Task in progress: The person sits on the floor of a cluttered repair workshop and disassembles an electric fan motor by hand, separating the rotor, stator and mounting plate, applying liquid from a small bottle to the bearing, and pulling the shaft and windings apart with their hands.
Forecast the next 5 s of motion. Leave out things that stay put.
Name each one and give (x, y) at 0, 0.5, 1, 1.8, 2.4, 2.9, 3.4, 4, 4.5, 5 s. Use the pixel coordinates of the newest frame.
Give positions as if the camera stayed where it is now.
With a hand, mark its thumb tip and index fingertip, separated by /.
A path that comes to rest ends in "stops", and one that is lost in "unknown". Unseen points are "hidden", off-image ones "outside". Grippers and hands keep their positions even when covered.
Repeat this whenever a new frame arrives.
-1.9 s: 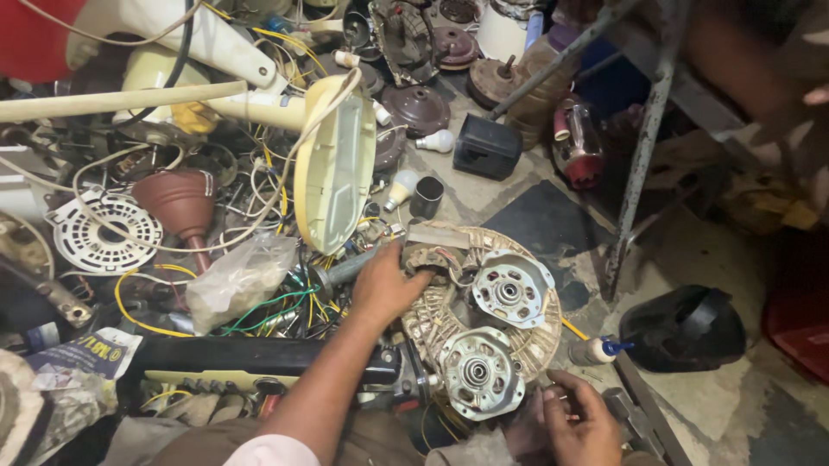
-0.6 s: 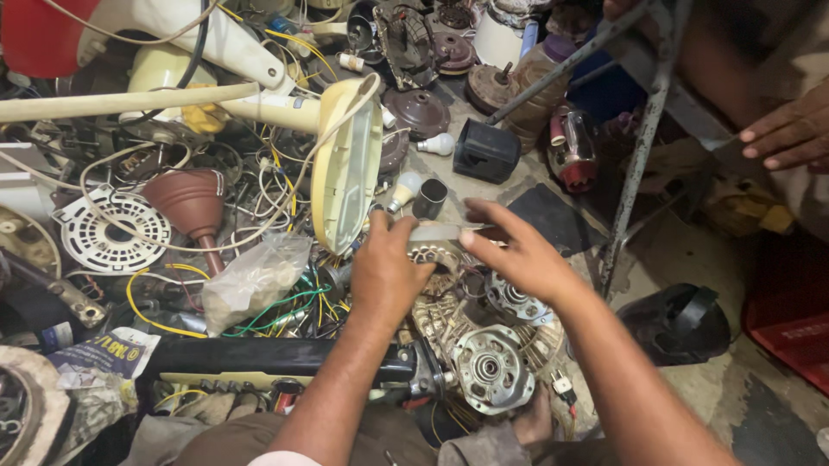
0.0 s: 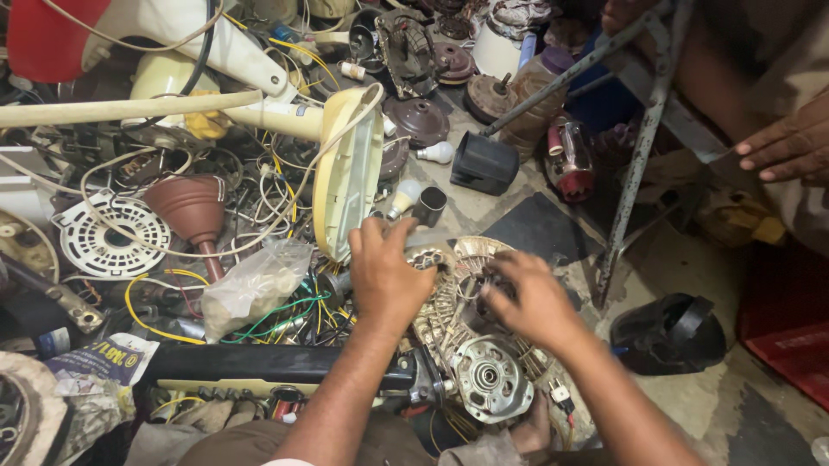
square motor stator with copper windings: (425, 264) (442, 273) (458, 289) (428, 298) (432, 298) (447, 315) (440, 319) (430, 307) (435, 313) (499, 374)
left hand: (432, 265)/(412, 218) (423, 264)/(393, 230) (454, 305)/(437, 265) (392, 271)/(424, 279) (401, 277)/(429, 269) (453, 316)/(438, 279) (447, 323)/(430, 277) (427, 300)/(420, 274) (430, 304)/(425, 280) (507, 422)/(495, 327)
right hand: (487, 290)/(491, 262) (454, 303)/(461, 274) (495, 268)/(448, 279) (441, 301)/(448, 270) (569, 347)/(579, 329) (516, 390)/(520, 369) (511, 383)/(513, 363) (513, 384)/(519, 360) (534, 315)/(522, 313) (550, 299)/(539, 288)

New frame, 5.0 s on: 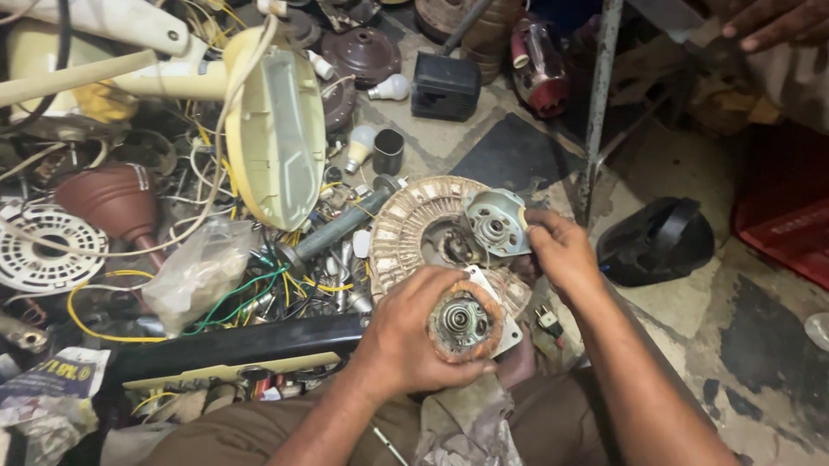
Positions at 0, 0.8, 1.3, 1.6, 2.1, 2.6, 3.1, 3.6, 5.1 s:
square motor stator with copper windings: (469, 320) (436, 299) (491, 325) (496, 327) (495, 314) (480, 311) (504, 303) (441, 292) (480, 328)
left hand: (484, 366)/(459, 271) (398, 281)/(428, 265) (448, 328)/(480, 299) (442, 302)/(493, 300) (427, 264)/(453, 268) (427, 261)/(425, 261) (491, 348)/(457, 298) (405, 267)/(427, 264) (463, 316)/(467, 291)
right hand: (532, 227)/(521, 217) (511, 322)/(503, 306) (473, 365)/(501, 274) (500, 366)/(489, 287) (501, 365)/(476, 251) (497, 355)/(457, 254) (484, 311)/(532, 256) (522, 329)/(514, 315) (507, 314)/(499, 309)

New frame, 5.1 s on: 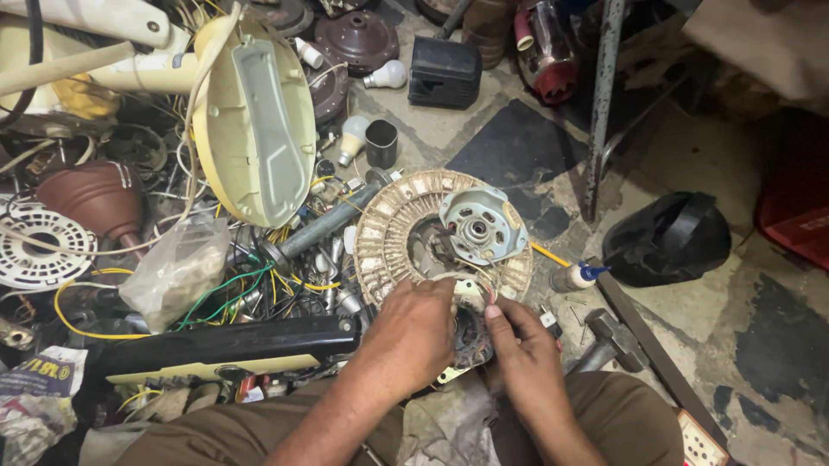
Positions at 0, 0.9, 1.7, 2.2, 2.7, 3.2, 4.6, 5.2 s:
square motor stator with copper windings: (462, 329) (454, 329) (439, 287) (445, 293) (453, 295) (459, 251) (444, 257) (420, 243)
silver motor end cover with gearbox: (481, 227) (481, 227) (481, 227) (454, 168) (422, 183) stops
silver motor end cover with bearing: (464, 334) (443, 330) (435, 291) (429, 289) (428, 289) (442, 255) (448, 290) (427, 264)
dirty ribbed plastic spool: (442, 247) (442, 247) (442, 247) (442, 247) (442, 247) (442, 247) (448, 292) (448, 297)
black and cream fan control column: (227, 352) (227, 352) (221, 348) (222, 342) (225, 344) (230, 350) (200, 347) (213, 357)
left hand: (441, 318)/(448, 291) (443, 384)/(413, 293) (430, 341)/(391, 257) (444, 348)/(404, 258) (452, 351)/(403, 260) (453, 301)/(413, 221) (453, 307)/(402, 240) (434, 293)/(380, 228)
right hand: (493, 314)/(486, 308) (504, 329)/(494, 319) (515, 282)/(502, 266) (485, 173)/(477, 146) (473, 172)/(468, 162) (476, 196)/(465, 220) (504, 280)/(501, 257) (464, 325)/(443, 314)

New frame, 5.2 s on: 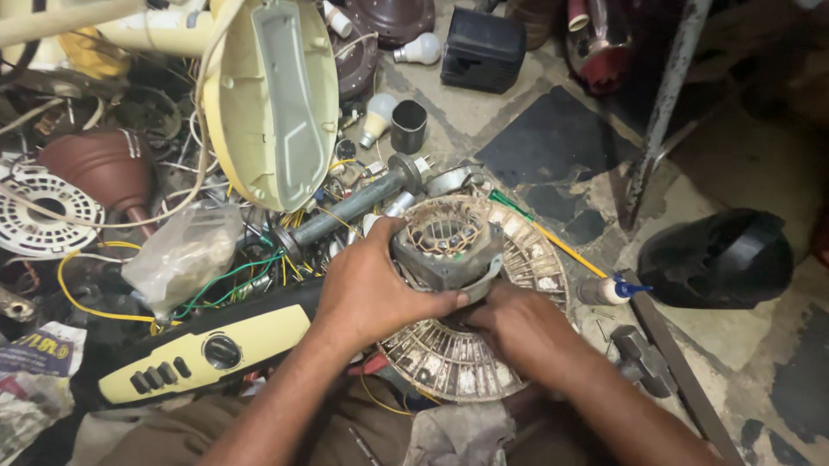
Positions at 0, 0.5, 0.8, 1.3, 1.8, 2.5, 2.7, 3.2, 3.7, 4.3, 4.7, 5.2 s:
square motor stator with copper windings: (447, 246) (438, 234) (416, 228) (337, 197) (249, 149) (187, 149) (178, 147) (166, 147) (195, 153) (258, 183) (466, 274) (474, 292)
silver motor end cover with bearing: (460, 281) (455, 269) (444, 267) (381, 238) (315, 193) (264, 193) (257, 193) (247, 195) (268, 199) (317, 227) (459, 287) (464, 296)
dirty ribbed plastic spool: (469, 300) (467, 299) (472, 310) (472, 305) (524, 257) (502, 256) (582, 168) (580, 121) (534, 201) (500, 266) (493, 268) (493, 268)
black and cream fan control column: (218, 349) (218, 340) (204, 335) hidden hidden (78, 368) (74, 370) (71, 371) (78, 370) (88, 378) (201, 365) (223, 353)
left hand: (459, 304)/(404, 224) (450, 301)/(387, 221) (417, 308)/(368, 221) (347, 276)/(290, 196) (282, 238)/(216, 145) (262, 238)/(184, 143) (263, 232)/(176, 140) (261, 234)/(176, 143) (282, 237)/(202, 150) (325, 263)/(233, 171) (475, 334)/(422, 244) (471, 354)/(429, 260)
right hand: (484, 333)/(462, 318) (490, 324)/(471, 316) (544, 284)/(545, 272) (562, 281)/(546, 270) (501, 395)/(489, 347) (609, 263)/(585, 255) (737, 203)/(706, 186) (694, 162)/(672, 147) (618, 214)/(597, 214) (580, 308)/(564, 305) (563, 277)/(532, 266) (512, 224)/(486, 234)

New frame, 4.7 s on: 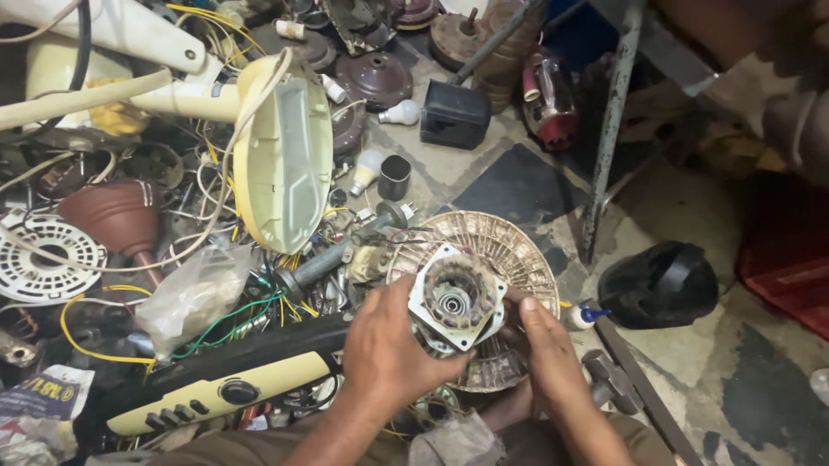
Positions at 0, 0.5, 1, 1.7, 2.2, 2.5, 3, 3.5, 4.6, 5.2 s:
square motor stator with copper windings: (457, 296) (461, 316) (458, 318) (455, 318) (456, 318) (452, 315) (446, 317) (450, 314) stops
black and cream fan control column: (227, 386) (238, 379) (247, 378) (245, 383) (249, 385) (251, 382) (268, 383) (255, 387) (251, 388) (248, 387)
left hand: (463, 354)/(415, 275) (459, 376)/(420, 290) (460, 370)/(419, 288) (431, 325)/(396, 261) (467, 366)/(416, 278) (459, 361)/(416, 278) (451, 363)/(413, 278) (441, 366)/(417, 280) stops
right hand: (534, 303)/(506, 296) (487, 259)/(465, 268) (505, 317)/(489, 309) (498, 346)/(491, 306) (479, 358)/(486, 301) (476, 354)/(482, 302) (469, 357)/(473, 304) (465, 354)/(471, 304) (459, 347)/(467, 299) (455, 350)/(462, 303)

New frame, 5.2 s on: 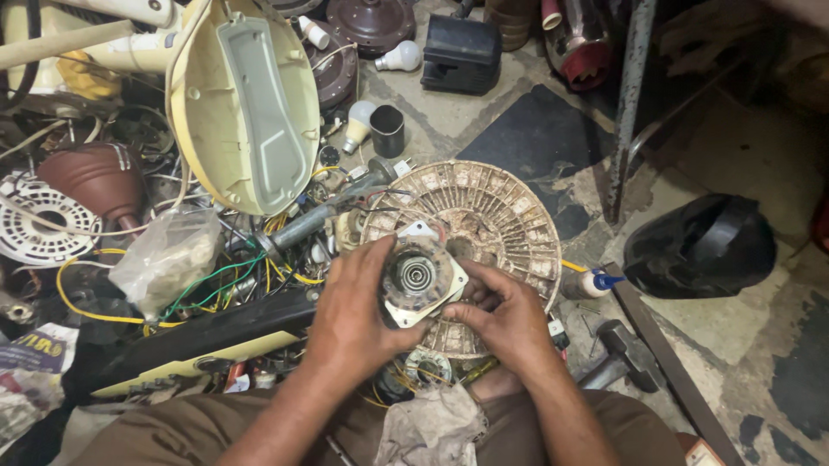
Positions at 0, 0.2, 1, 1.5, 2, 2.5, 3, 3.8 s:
silver motor end cover with gearbox: (352, 225) (352, 225) (352, 225) (352, 225) (352, 225) (352, 225) (369, 223) (400, 171)
black and cream fan control column: (205, 349) (208, 347) (179, 350) (152, 353) (152, 353) (147, 351) (168, 342) (158, 342)
left hand: (420, 330)/(387, 235) (421, 331)/(387, 235) (395, 334)/(364, 252) (406, 324)/(374, 266) (403, 327)/(376, 275) (357, 259)/(340, 221) (360, 206)/(359, 217) (370, 235)/(370, 208)
right hand: (445, 315)/(456, 265) (446, 315)/(456, 265) (404, 326)/(456, 230) (430, 310)/(463, 228) (422, 299)/(475, 233) (431, 312)/(482, 235) (428, 315)/(487, 240) (423, 307)/(485, 250)

